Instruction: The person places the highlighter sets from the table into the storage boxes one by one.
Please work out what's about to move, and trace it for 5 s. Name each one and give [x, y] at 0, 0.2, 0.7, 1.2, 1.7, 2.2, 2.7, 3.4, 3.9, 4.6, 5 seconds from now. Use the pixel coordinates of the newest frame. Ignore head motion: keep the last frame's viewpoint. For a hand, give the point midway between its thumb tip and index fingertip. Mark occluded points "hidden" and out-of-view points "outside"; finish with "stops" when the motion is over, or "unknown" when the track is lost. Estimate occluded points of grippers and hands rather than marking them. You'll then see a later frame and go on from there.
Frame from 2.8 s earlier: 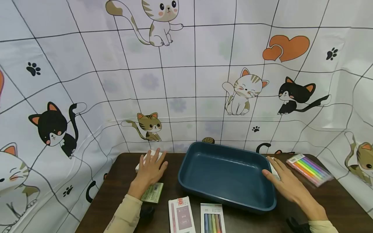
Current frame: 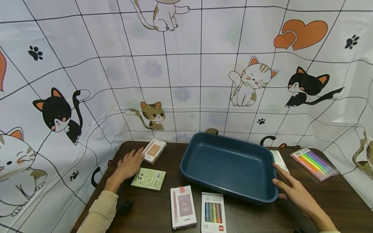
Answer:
white and orange highlighter box: [154, 151] [154, 151] [154, 151] [154, 151] [154, 151] [157, 150] [156, 149] [156, 147] [162, 143] [185, 148] [196, 155]

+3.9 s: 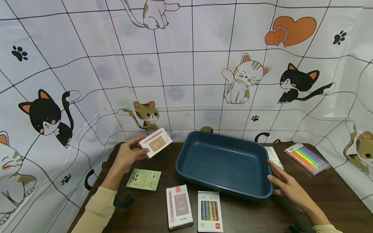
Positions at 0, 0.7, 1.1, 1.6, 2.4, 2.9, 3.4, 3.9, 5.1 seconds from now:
white and orange highlighter box: [156, 143] [179, 147] [190, 153] [199, 159] [206, 167] stops
left hand: [145, 143] [166, 145] [178, 149] [187, 153] [196, 158] [199, 150] [193, 151] [184, 151] [158, 160]

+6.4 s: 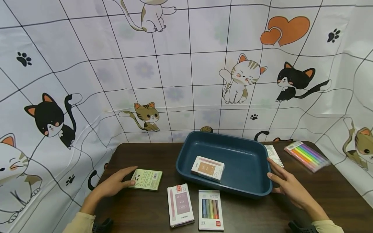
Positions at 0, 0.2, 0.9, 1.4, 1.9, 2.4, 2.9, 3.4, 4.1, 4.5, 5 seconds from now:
light green highlighter pack: [146, 179] [146, 179] [146, 180] [145, 179] [145, 182] [145, 181] [143, 181] [143, 181] [148, 170] [162, 163] [181, 161]
left hand: [135, 173] [136, 176] [137, 174] [138, 175] [137, 177] [136, 176] [136, 174] [137, 173] [141, 164] [154, 157] [172, 154]

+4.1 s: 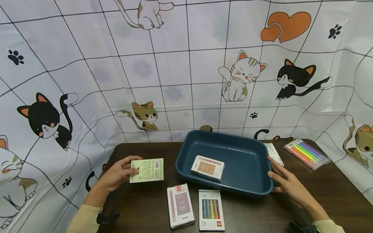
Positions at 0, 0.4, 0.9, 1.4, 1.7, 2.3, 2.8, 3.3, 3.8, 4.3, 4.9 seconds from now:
light green highlighter pack: [147, 170] [161, 163] [181, 161] [191, 158] [197, 159] [206, 161] [209, 163] [209, 165] [212, 170] stops
left hand: [139, 165] [153, 157] [172, 154] [182, 151] [188, 151] [198, 153] [201, 155] [202, 155] [199, 147] [197, 147] [191, 146]

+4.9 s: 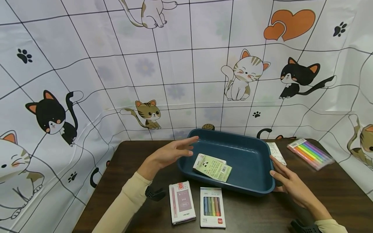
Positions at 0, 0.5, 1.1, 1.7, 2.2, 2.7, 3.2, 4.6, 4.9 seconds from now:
white and pink highlighter box: [182, 202] [182, 202] [182, 202] [182, 202] [182, 202] [182, 202] [183, 202] [183, 196] [184, 187]
left hand: [193, 144] [181, 144] [170, 152] [170, 171] [174, 188] [175, 192] [176, 193] [177, 182] [178, 173]

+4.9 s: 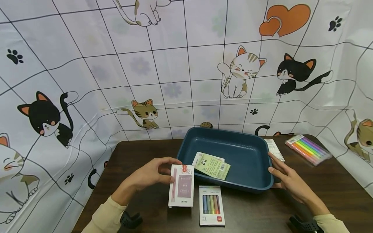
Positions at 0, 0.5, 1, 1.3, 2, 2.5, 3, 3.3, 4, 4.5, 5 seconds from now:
white and pink highlighter box: [182, 186] [185, 176] [188, 167] [189, 161] [196, 153] [195, 153] [192, 156] stops
left hand: [176, 172] [179, 161] [183, 152] [183, 147] [190, 139] [191, 139] [187, 129] [186, 129] [183, 134] [180, 137] [180, 141]

